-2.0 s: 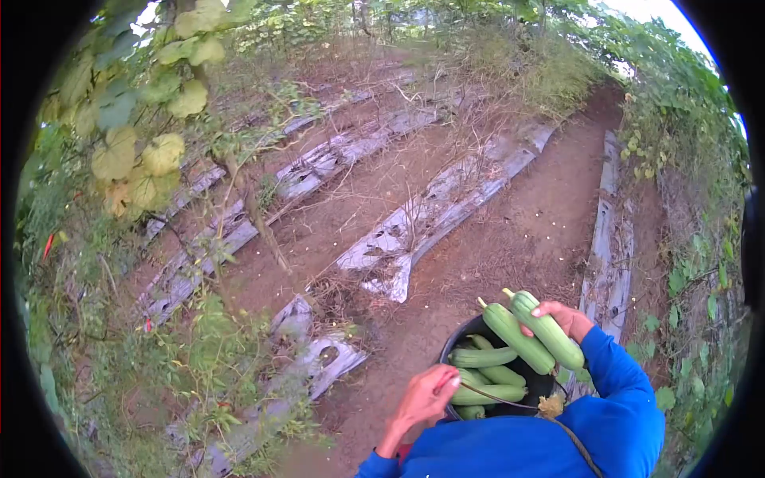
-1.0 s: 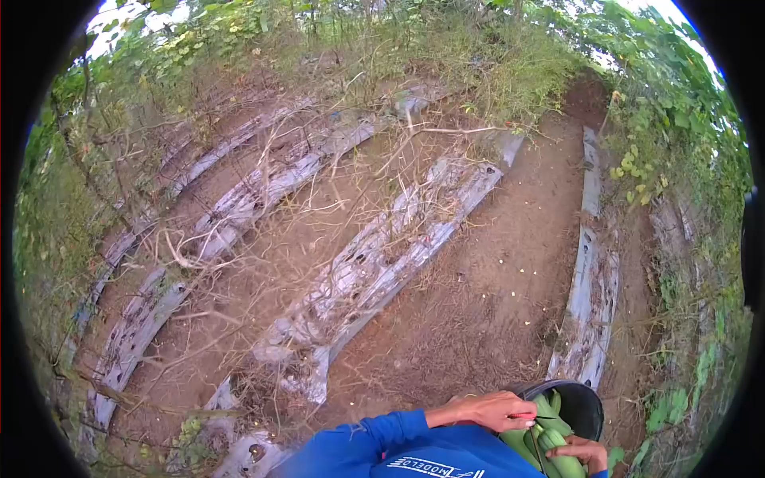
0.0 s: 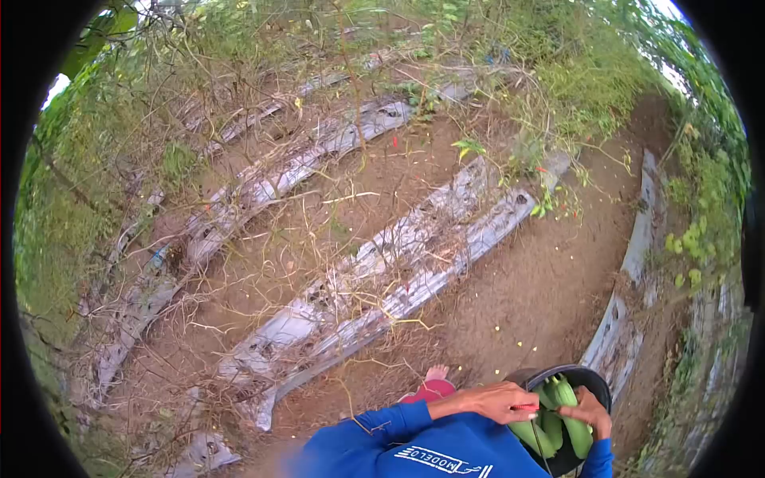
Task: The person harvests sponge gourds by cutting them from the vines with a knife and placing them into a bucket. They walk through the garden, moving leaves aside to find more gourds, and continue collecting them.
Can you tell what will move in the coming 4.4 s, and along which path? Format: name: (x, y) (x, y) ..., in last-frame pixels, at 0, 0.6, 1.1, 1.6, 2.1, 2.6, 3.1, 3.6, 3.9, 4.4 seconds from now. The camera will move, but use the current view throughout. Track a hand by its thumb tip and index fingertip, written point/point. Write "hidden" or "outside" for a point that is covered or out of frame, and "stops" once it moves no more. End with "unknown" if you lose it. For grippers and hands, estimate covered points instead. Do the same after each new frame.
black plastic bucket: (564, 416) (599, 315) (621, 266) (623, 235) (652, 209) (650, 180) (650, 163) (646, 145) (643, 135) (647, 130)
red-handled knife: (530, 407) (582, 308) (628, 265) (630, 224) (643, 174) (640, 143) (633, 124) (635, 117) (638, 113) (640, 102)
pair of green sponge gourds: (567, 415) (593, 317) (622, 277) (623, 245) (652, 205) (651, 179) (650, 162) (648, 146) (644, 137) (648, 131)
left hand: (530, 416)/(527, 408) (583, 315)/(580, 311) (631, 269)/(625, 269) (637, 221)/(632, 223) (645, 174)/(643, 177) (643, 143)/(643, 146) (635, 124)/(635, 128) (638, 117)/(637, 120) (640, 112)/(639, 116) (642, 102)/(641, 104)
right hand: (558, 414)/(571, 397) (588, 328)/(592, 314) (647, 252)/(640, 253) (652, 217)/(646, 220) (673, 204)/(668, 201) (667, 181)/(662, 179) (666, 164)/(662, 162) (659, 139)/(655, 140) (653, 126)/(650, 128) unknown

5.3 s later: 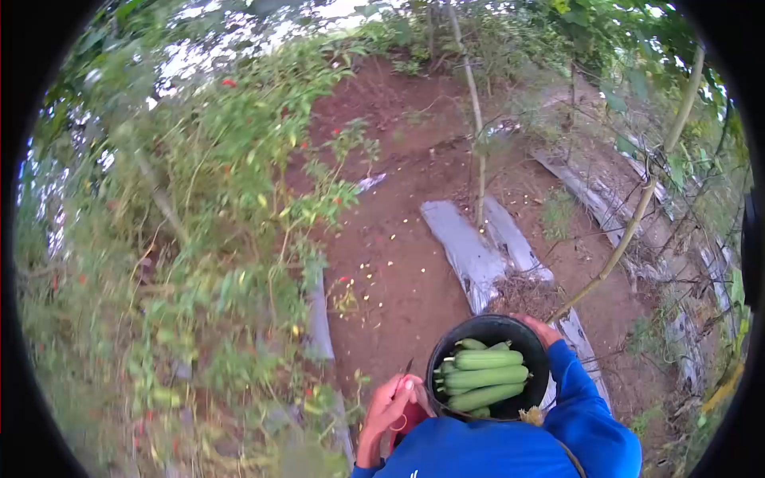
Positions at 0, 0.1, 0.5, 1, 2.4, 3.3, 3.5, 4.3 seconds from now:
black plastic bucket: (488, 368) (478, 344) (434, 259) (424, 198) (373, 121) (312, 125) (305, 127) (262, 138)
red-handled knife: (402, 382) (390, 343) (359, 213) (349, 170) (334, 129) (281, 136) (283, 139) (244, 155)
pair of green sponge gourds: (488, 366) (477, 343) (439, 251) (425, 194) (371, 120) (310, 125) (302, 128) (260, 138)
left hand: (411, 383)/(419, 382) (398, 347)/(407, 348) (365, 216)/(372, 224) (352, 169)/(356, 175) (336, 127)/(340, 130) (283, 133)/(286, 136) (284, 136)/(287, 139) (244, 152)/(247, 154)
right hand: (525, 318)/(509, 318) (514, 299)/(499, 299) (485, 226)/(476, 222) (454, 173)/(448, 173) (377, 105)/(373, 109) (307, 112)/(305, 116) (297, 115)/(296, 119) (255, 125)/(254, 130)

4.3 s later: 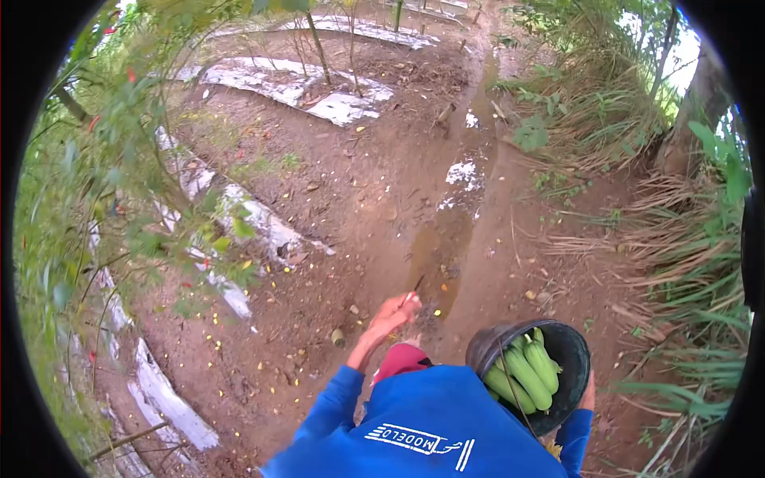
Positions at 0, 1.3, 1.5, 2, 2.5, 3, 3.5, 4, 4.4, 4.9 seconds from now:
black plastic bucket: (531, 375) (469, 147) (454, 137) (377, 70) (324, 54) (281, 46) (249, 50) (215, 44) (202, 48) (194, 47)
red-handled knife: (411, 295) (375, 238) (364, 227) (307, 129) (278, 114) (237, 89) (205, 81) (183, 60) (177, 62) (170, 61)
pair of green sponge gourds: (534, 369) (467, 144) (453, 135) (376, 69) (321, 54) (278, 46) (247, 50) (214, 44) (202, 48) (193, 47)
left hand: (417, 300)/(419, 309) (376, 232)/(385, 241) (364, 222)/(372, 232) (309, 125)/(316, 131) (279, 110)/(286, 114) (239, 85)/(245, 88) (206, 78)/(210, 80) (185, 58)/(188, 59) (178, 60)/(181, 61) (171, 59)/(173, 60)
right hand: (592, 368)/(579, 357) (482, 116)/(476, 121) (469, 108)/(463, 114) (386, 45)/(382, 53) (323, 33)/(320, 39) (278, 31)/(274, 36) (254, 32)/(250, 36) (220, 28)/(218, 33) (207, 34)/(204, 39) (199, 34)/(197, 37)

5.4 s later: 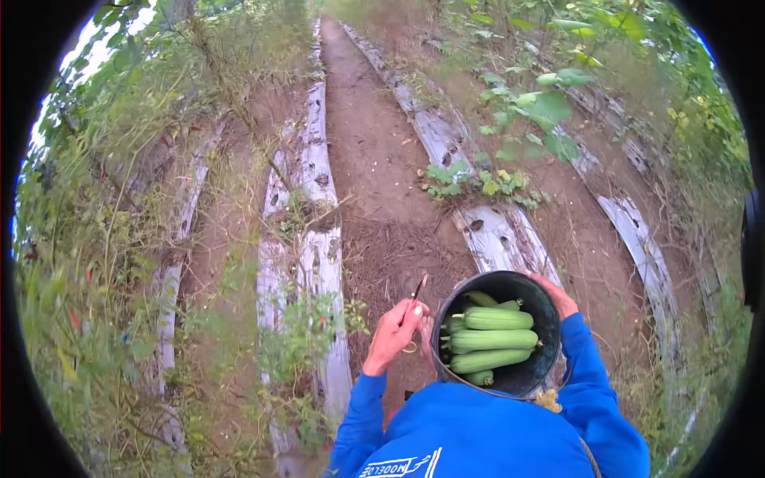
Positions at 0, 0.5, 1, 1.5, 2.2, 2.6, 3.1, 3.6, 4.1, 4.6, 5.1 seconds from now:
black plastic bucket: (496, 335) (432, 202) (405, 124) (387, 95) (374, 67) (367, 56) (370, 50) (377, 49) (382, 40) (402, 41) (407, 34)
red-handled knife: (412, 301) (352, 181) (329, 112) (329, 96) (324, 77) (327, 53) (334, 52) (340, 44) (354, 31) (366, 19) (376, 2)
pair of green sponge gourds: (495, 329) (431, 200) (403, 122) (385, 94) (373, 67) (367, 55) (370, 49) (378, 49) (383, 40) (403, 41) (407, 34)
left hand: (419, 308)/(425, 311) (355, 181)/(364, 188) (331, 111)/(337, 116) (330, 94)/(334, 98) (325, 74)/(327, 76) (328, 52)/(330, 54) (335, 50)/(336, 53) (341, 42)/(342, 45) (355, 29)/(356, 32) (367, 19)/(368, 22) (378, 3)/(379, 3)
right hand: (545, 281)/(529, 276) (460, 159)/(447, 160) (428, 94)/(421, 96) (404, 76)/(399, 78) (388, 54)/(386, 56) (382, 43)/(381, 45) (384, 41)/(382, 42) (394, 39)/(394, 41) (412, 17)/(414, 19) outside outside

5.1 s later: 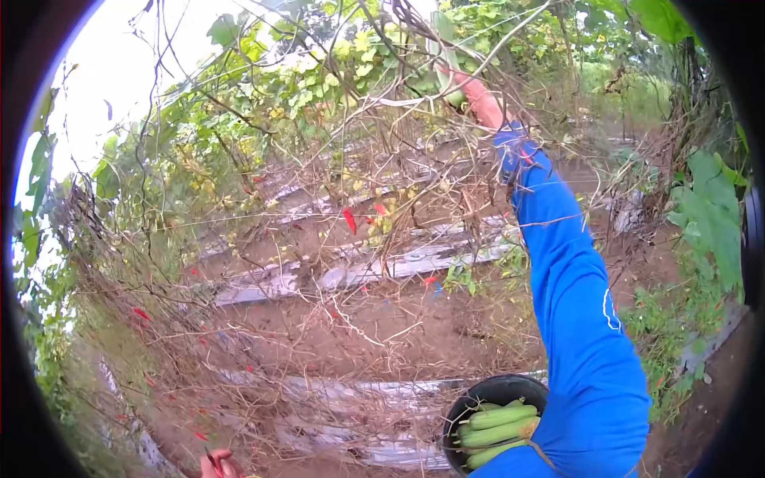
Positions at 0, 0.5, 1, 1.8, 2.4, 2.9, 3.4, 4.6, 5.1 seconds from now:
black plastic bucket: (496, 424) (524, 408) (543, 389) (531, 396) outside outside outside (129, 445) (113, 414)
red-handled knife: (215, 466) (244, 132) (390, 42) (279, 92) outside hidden hidden (103, 464) (92, 427)
pair of green sponge gourds: (500, 424) (530, 408) (550, 389) (539, 396) hidden hidden hidden hidden hidden
green sponge gourd: (446, 50) (465, 81) (462, 92) (512, 176) (387, 451) outside outside (100, 404) (82, 354)
left hand: (224, 460)/(222, 450) (250, 134)/(232, 149) (392, 52)/(380, 49) (282, 99)/(276, 95) outside/(124, 476) unknown
right hand: (441, 92)/(440, 65) (486, 92)/(454, 96) (482, 110)/(453, 130) (527, 189)/(496, 203) (346, 464)/(345, 424) outside outside (106, 416)/(110, 413) (82, 359)/(87, 359)

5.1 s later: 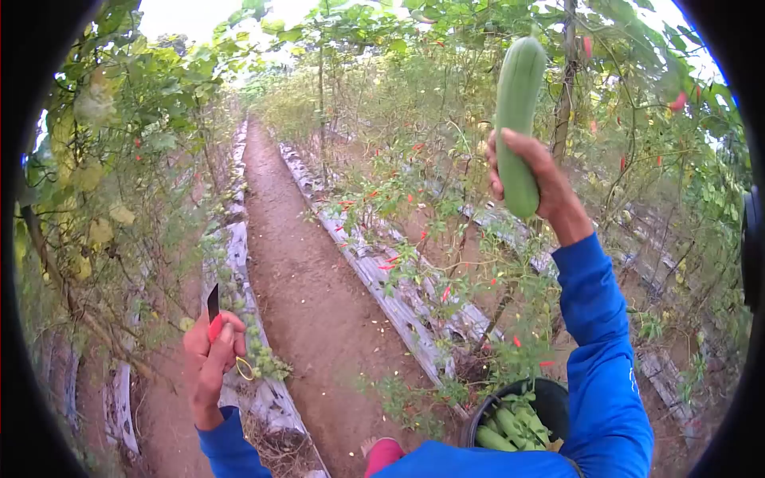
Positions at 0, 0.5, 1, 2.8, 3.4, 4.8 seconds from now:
black plastic bucket: (518, 421) (439, 326) (421, 285) hidden (429, 349) (428, 471)
red-handled knife: (216, 325) (233, 196) (257, 148) hidden (304, 347) (296, 423)
green sponge gourd: (518, 125) outside outside hidden (493, 348) outside
green sponge gourd: hidden hidden hidden hidden (461, 359) outside
left hand: (226, 327)/(237, 328) (238, 196)/(246, 201) (261, 148)/(267, 155) unknown
right hand: (505, 134)/(490, 146) outside outside unknown

